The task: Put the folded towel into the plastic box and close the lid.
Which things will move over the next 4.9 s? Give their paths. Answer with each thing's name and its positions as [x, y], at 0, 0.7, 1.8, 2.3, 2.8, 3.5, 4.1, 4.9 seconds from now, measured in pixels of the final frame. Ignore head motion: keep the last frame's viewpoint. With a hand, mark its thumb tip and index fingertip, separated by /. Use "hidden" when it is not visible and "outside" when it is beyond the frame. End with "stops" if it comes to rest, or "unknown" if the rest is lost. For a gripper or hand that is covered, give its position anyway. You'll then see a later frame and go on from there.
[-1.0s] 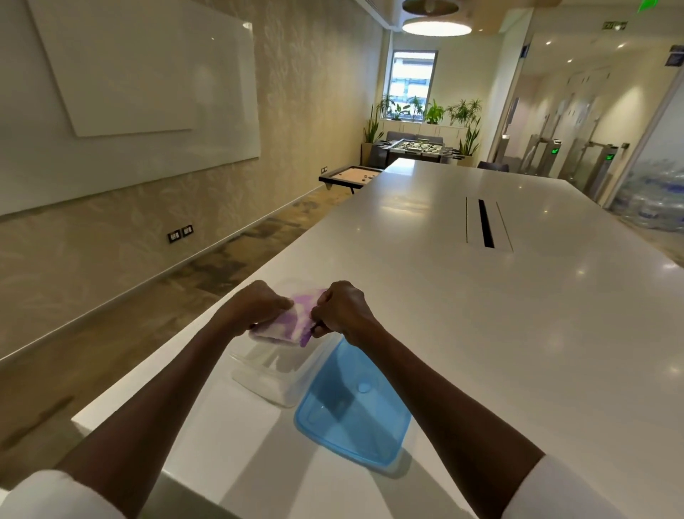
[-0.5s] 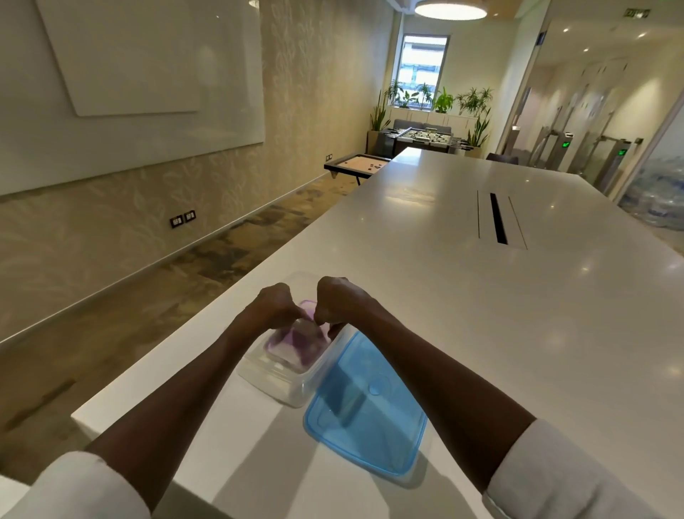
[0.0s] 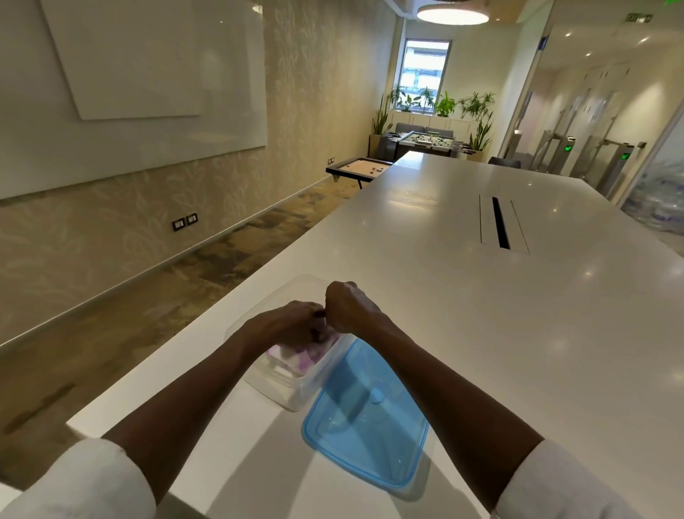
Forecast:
blue plastic lid: [370, 411] [370, 411] [378, 410] [420, 366] [398, 274] [328, 300] [293, 314] [294, 322]
left hand: [317, 337]/[317, 333] [319, 291]/[324, 278] [397, 376]/[399, 355] [415, 324]/[415, 320] [355, 233]/[374, 267] [302, 280]/[313, 288] [276, 284]/[270, 299] [273, 291]/[256, 321]
right hand: [329, 314]/[334, 319] [352, 289]/[342, 289] [432, 392]/[439, 393] [465, 338]/[474, 332] [456, 290]/[449, 271] [376, 319]/[393, 308] [323, 334]/[345, 329] [323, 334]/[351, 343]

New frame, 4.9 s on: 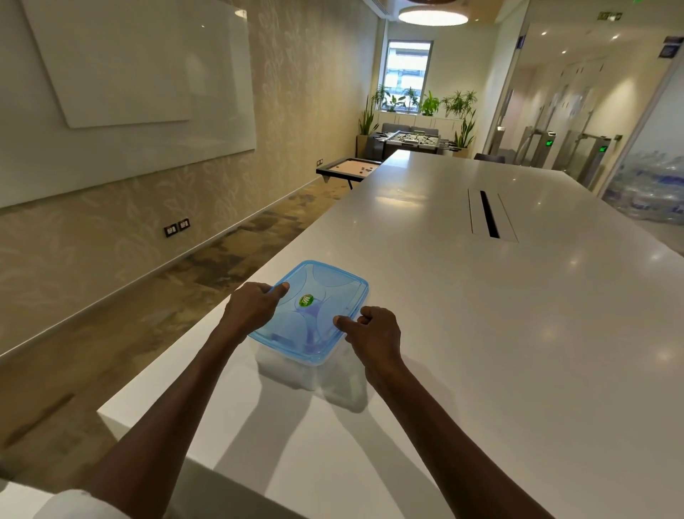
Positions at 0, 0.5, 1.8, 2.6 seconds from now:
left hand: [284, 282]/[268, 312] [283, 282]/[275, 301] [311, 271]/[301, 276] [310, 266]/[295, 280]
right hand: [336, 318]/[362, 323] [332, 325]/[354, 314] [332, 324]/[344, 319] [330, 324]/[364, 286]

